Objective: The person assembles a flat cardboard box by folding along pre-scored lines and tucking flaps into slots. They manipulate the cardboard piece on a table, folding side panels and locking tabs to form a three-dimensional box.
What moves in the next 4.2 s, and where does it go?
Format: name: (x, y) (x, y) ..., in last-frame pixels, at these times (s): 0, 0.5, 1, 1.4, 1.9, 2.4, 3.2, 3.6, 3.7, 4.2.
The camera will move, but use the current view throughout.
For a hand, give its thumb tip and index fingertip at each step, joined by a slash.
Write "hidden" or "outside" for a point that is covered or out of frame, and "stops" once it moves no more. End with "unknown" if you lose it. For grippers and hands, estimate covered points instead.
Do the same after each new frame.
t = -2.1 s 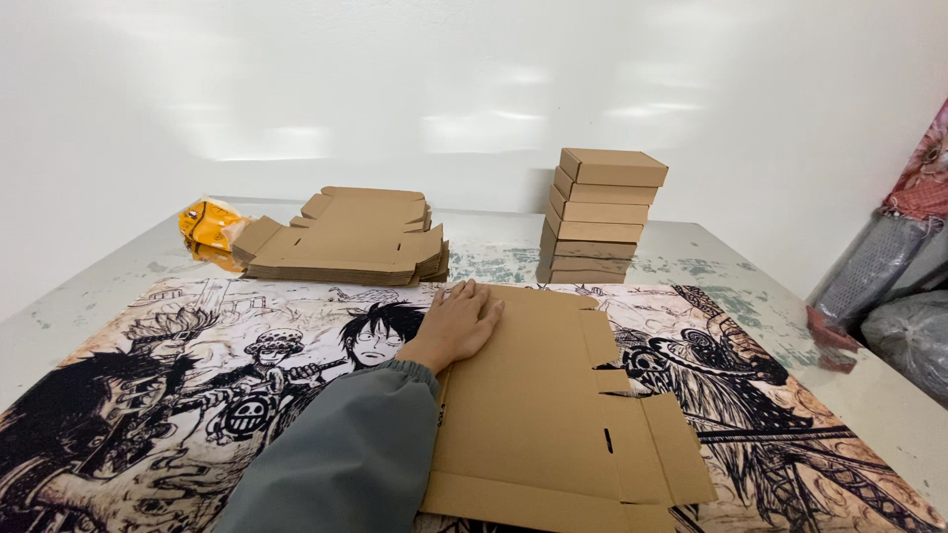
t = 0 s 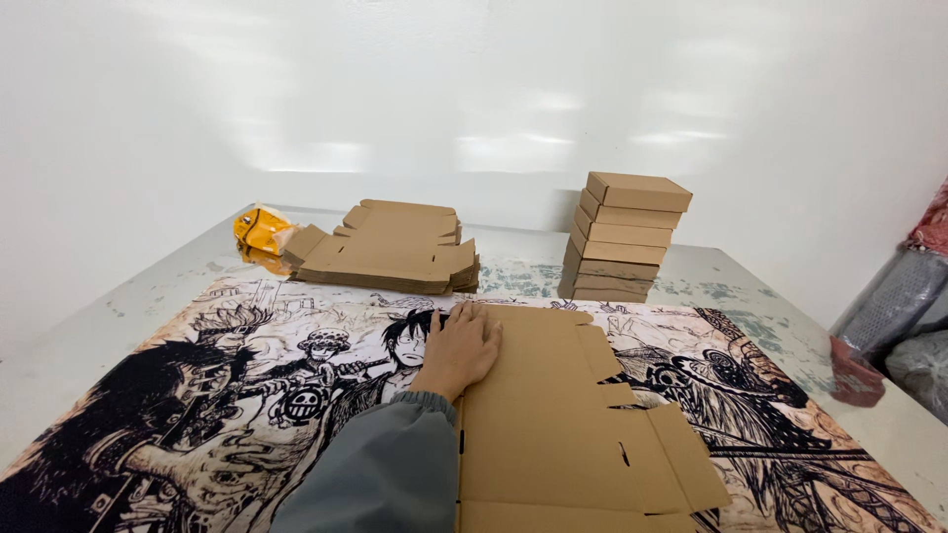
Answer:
flat brown cardboard box blank: (544, 403) (538, 402) (535, 404) (536, 418) (538, 425) (536, 417) (532, 415) stops
left hand: (500, 325)/(485, 311) (499, 328)/(484, 312) (500, 329)/(481, 307) (511, 336)/(492, 321) (513, 341)/(495, 324) (507, 336)/(489, 318) (509, 341)/(486, 321) (507, 333)/(488, 317) (506, 332)/(488, 320) (509, 343)/(485, 321)

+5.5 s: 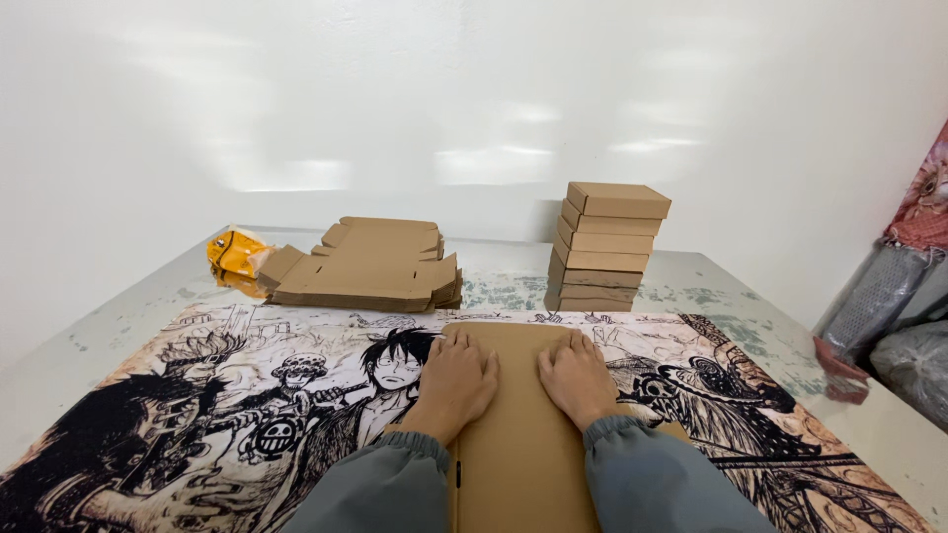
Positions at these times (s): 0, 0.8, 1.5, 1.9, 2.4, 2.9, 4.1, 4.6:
left hand: (494, 356)/(472, 339) (493, 353)/(475, 351) (493, 352)/(475, 351) (493, 353)/(473, 337) (491, 346)/(475, 342) (475, 322)/(487, 344) (469, 300)/(480, 331) (484, 321)/(481, 318)
right hand: (543, 351)/(565, 339) (545, 349)/(560, 355) (542, 349)/(562, 336) (544, 349)/(559, 366) (529, 352)/(543, 347) (504, 352)/(518, 333) (464, 360)/(473, 348) (463, 371)/(469, 360)

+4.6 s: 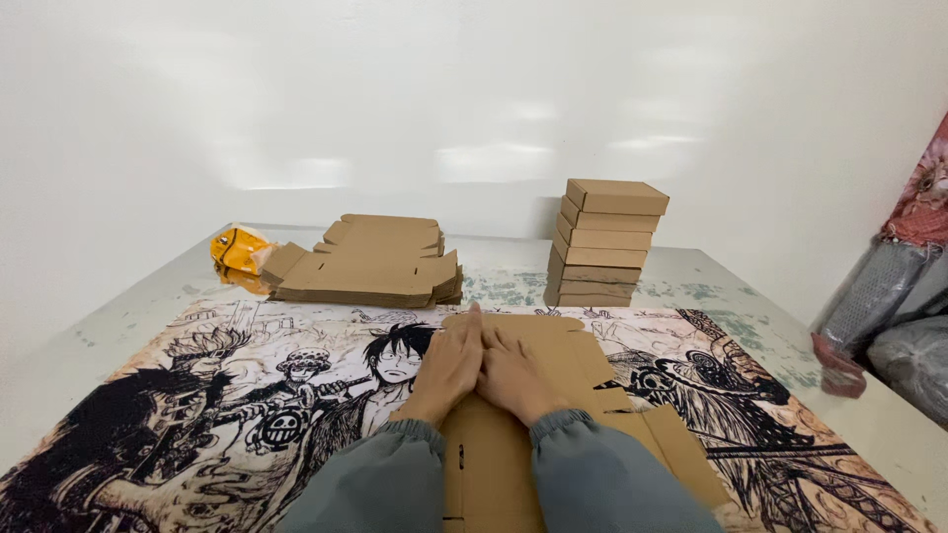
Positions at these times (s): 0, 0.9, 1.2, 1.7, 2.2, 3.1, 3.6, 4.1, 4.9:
flat brown cardboard box blank: (524, 406) (520, 401) (518, 400) (518, 401) (517, 400) (484, 402) stops
left hand: (482, 315)/(480, 313) (496, 327)/(474, 329) (491, 350)/(472, 333) (496, 348)/(473, 334) (494, 351)/(472, 334) (467, 356)/(444, 336) (485, 352)/(459, 336) (519, 370)/(466, 336) (516, 373)/(467, 334)
right hand: (462, 364)/(468, 354) (479, 376)/(474, 338) (484, 376)/(500, 329) (488, 375)/(518, 329) (504, 380)/(543, 331) (475, 376)/(524, 329) (508, 377)/(532, 331) (546, 379)/(536, 332) (537, 367)/(519, 333)

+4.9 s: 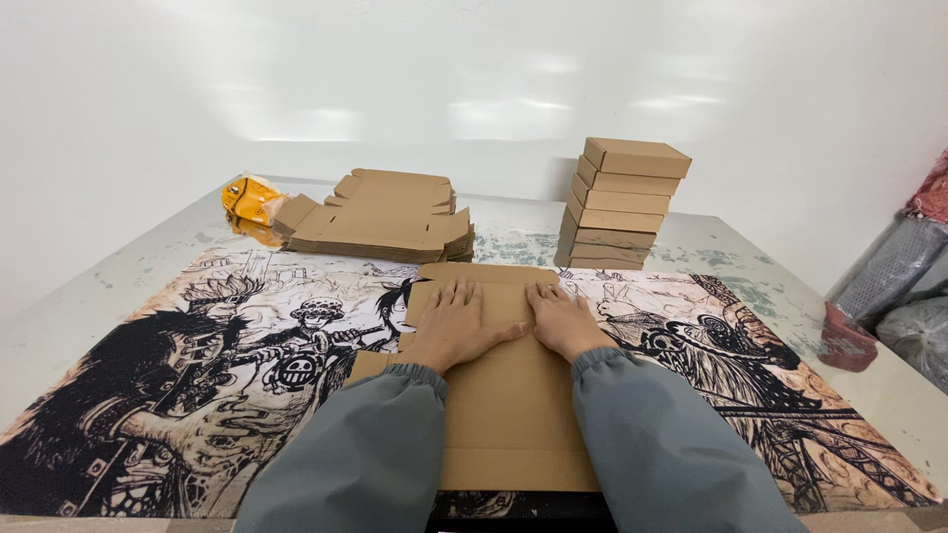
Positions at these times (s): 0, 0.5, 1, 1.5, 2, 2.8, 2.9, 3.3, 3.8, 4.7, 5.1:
left hand: (527, 324)/(478, 287) (507, 303)/(479, 288) (502, 289)/(483, 286) (493, 308)/(481, 286) (497, 323)/(479, 285) (496, 322)/(481, 286) (487, 323)/(486, 289) (441, 374)/(449, 341) (446, 375)/(447, 340) (455, 380)/(453, 336) (455, 377)/(462, 348)
right hand: (546, 324)/(529, 290) (534, 306)/(520, 286) (486, 321)/(516, 287) (503, 329)/(525, 289) (535, 329)/(537, 291) (551, 374)/(541, 339) (555, 374)/(543, 339) (566, 369)/(558, 339) (575, 372)/(570, 346) (570, 364)/(585, 377) (572, 361)/(588, 378)

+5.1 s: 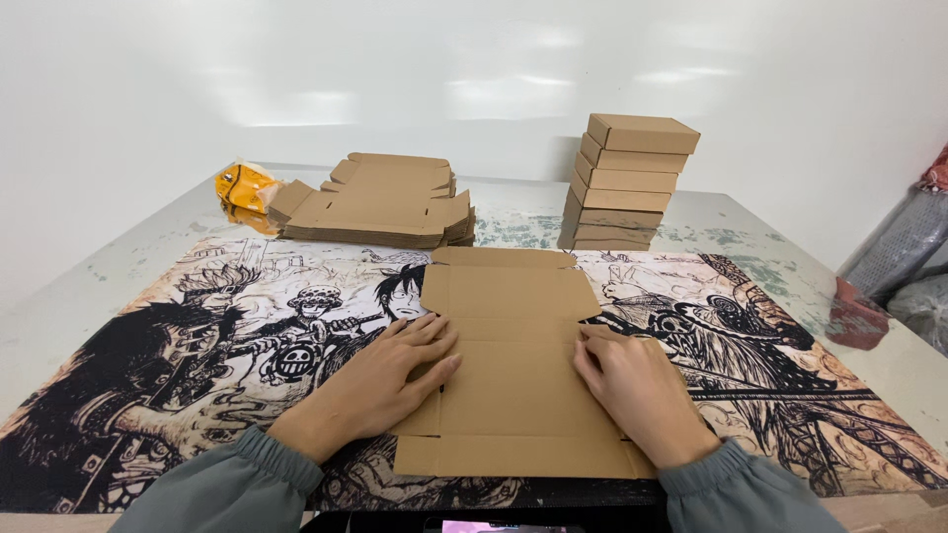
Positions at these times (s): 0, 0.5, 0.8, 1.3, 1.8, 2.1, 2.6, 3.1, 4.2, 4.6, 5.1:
flat brown cardboard box blank: (510, 339) (535, 347) stops
left hand: (455, 365)/(463, 335) (483, 392)/(492, 345) (480, 386)/(493, 351) (478, 384)/(494, 353) (481, 385)/(494, 352) (480, 385)/(494, 354) (480, 386)/(494, 354) (481, 386)/(495, 354) (481, 385)/(496, 353) (482, 385)/(494, 353) (496, 400)/(496, 350)
right hand: (577, 345)/(593, 363) (601, 348)/(618, 355) (626, 367)/(606, 367) (604, 360)/(594, 362) (561, 359)/(572, 355) (558, 360)/(571, 357) (534, 374)/(535, 348) (527, 379)/(517, 350) (519, 391)/(501, 345) (521, 384)/(514, 339) (563, 355)/(600, 323)

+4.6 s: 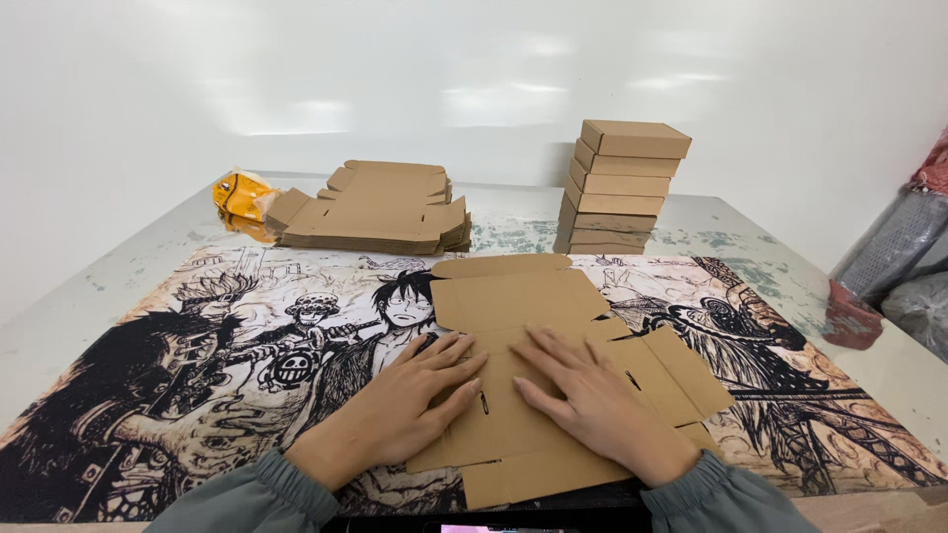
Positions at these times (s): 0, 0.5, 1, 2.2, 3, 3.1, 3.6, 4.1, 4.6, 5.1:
flat brown cardboard box blank: (530, 349) (532, 350) (533, 350) (473, 355) stops
left hand: (477, 390)/(490, 358) (491, 405)/(492, 355) (571, 505)/(557, 411) (461, 363)/(453, 331) (465, 387)/(471, 336) stops
right hand: (516, 388)/(509, 344) (558, 359)/(594, 327) (554, 325)/(555, 291) (458, 349)/(453, 323) (489, 298)/(491, 282) (493, 298)/(495, 283) (495, 296)/(490, 280) (500, 296)/(498, 280) (508, 292)/(511, 289) (511, 294)/(521, 283)

